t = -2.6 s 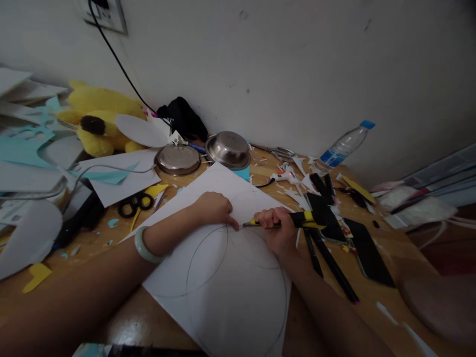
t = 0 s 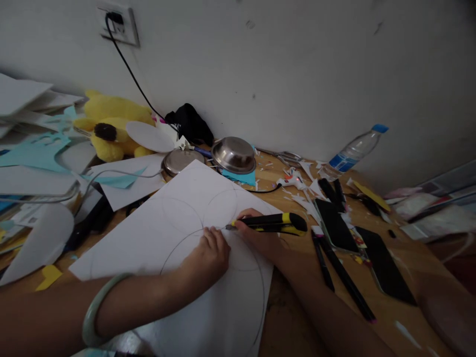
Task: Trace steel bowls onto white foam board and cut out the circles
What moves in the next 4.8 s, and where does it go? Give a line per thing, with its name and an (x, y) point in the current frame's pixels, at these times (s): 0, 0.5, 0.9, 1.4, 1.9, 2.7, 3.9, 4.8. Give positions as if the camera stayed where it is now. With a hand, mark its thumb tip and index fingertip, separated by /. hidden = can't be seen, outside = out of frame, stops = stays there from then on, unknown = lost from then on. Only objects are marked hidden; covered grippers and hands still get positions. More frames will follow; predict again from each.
black and yellow utility knife: (268, 222) (274, 223) (272, 224) (268, 226) (273, 232) (280, 241) (285, 246) (314, 257)
left hand: (219, 246)/(220, 235) (220, 246)/(220, 234) (220, 245)/(219, 234) (223, 250)/(226, 237) (219, 247)/(226, 236) (218, 247)/(226, 237) (221, 246)/(227, 234) (232, 249)/(229, 241)
right hand: (237, 221)/(239, 222) (242, 220)/(242, 224) (241, 221)/(242, 226) (236, 224)/(241, 228) (241, 227)/(246, 231) (245, 233)/(251, 238) (266, 236)/(269, 251) (294, 242)/(290, 262)

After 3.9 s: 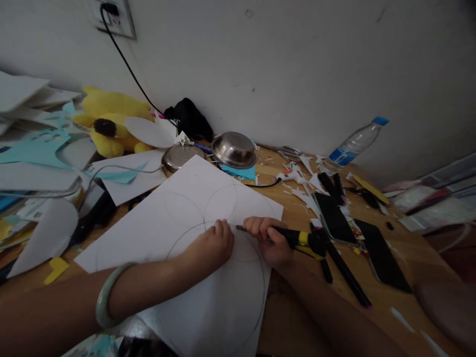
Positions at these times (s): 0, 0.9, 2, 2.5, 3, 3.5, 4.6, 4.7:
black and yellow utility knife: (284, 236) (312, 245) (289, 237) (299, 234) (320, 229) (289, 222) (301, 227) (302, 228)
left hand: (222, 239)/(228, 228) (232, 241)/(230, 234) (232, 245)/(228, 239) (231, 237)/(232, 227) (193, 188)/(184, 185) (231, 240)/(231, 238) (231, 249)/(233, 238) (231, 249)/(233, 237)
right hand: (266, 227)/(269, 242) (293, 231)/(289, 251) (268, 225)/(267, 242) (281, 220)/(278, 240) (310, 216)/(300, 236) (296, 211)/(268, 207) unknown

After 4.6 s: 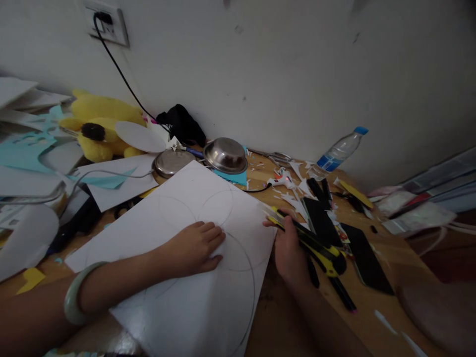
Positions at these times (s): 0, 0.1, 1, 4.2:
black and yellow utility knife: (287, 233) (288, 233) (272, 253) hidden
left hand: (220, 255)/(222, 244) (220, 255)/(222, 244) (218, 261)/(224, 239) (229, 267)/(236, 247)

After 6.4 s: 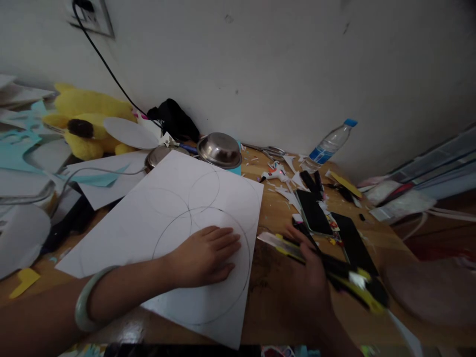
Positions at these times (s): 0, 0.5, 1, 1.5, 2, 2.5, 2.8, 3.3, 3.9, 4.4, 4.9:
black and yellow utility knife: hidden (291, 232) (294, 237) (282, 238) (265, 239) (264, 242) (264, 240) (260, 225) (276, 228) (267, 279) (269, 280)
left hand: (231, 265)/(241, 248) (231, 271)/(241, 251) (229, 267)/(240, 250) (231, 273)/(239, 249) (231, 274)/(237, 249) (231, 274)/(238, 248) (231, 275)/(238, 250) (231, 276)/(238, 250) (231, 278)/(239, 250) (226, 288)/(239, 249) (227, 287)/(239, 250)

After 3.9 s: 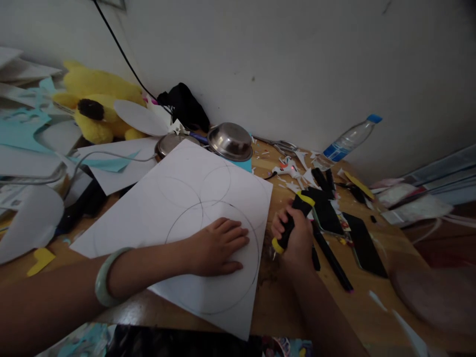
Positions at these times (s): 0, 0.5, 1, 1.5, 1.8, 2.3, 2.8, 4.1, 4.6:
black and yellow utility knife: (291, 224) (281, 275) (282, 276) (282, 276) (284, 276) (285, 275) (288, 278) (267, 235) (272, 236)
white foam board with traced circles: (186, 228) (187, 228) (187, 229) (187, 228) (187, 228) (187, 229) (188, 229) (176, 216) (175, 215)
left hand: (241, 270)/(248, 243) (236, 280)/(250, 242) (237, 279)/(249, 243) (236, 280)/(248, 242) (237, 280)/(248, 243) (237, 281)/(248, 244) (237, 280)/(247, 243) (241, 269)/(240, 244) (252, 272)/(239, 243)
right hand: (286, 209)/(289, 204) (269, 252)/(281, 255) (272, 252)/(281, 257) (266, 256)/(277, 263) (269, 255)/(280, 264) (272, 253)/(283, 261) (276, 257)/(286, 264) (254, 231)/(263, 226) (260, 231)/(269, 227)

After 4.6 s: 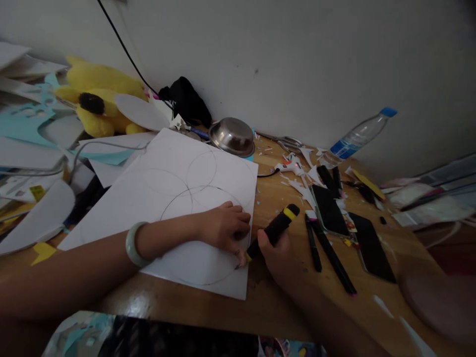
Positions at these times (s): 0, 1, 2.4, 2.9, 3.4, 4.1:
black and yellow utility knife: (271, 234) (273, 227) (269, 213) (269, 212) (263, 203) (284, 194)
left hand: (248, 271)/(236, 241) (254, 258)/(242, 237) (257, 248)/(237, 241) (242, 252)/(224, 243) stops
right hand: (258, 229)/(268, 225) (262, 223)/(270, 215) (255, 202)/(265, 204) (258, 203)/(267, 201) (255, 198)/(261, 196) (274, 186)/(282, 184)

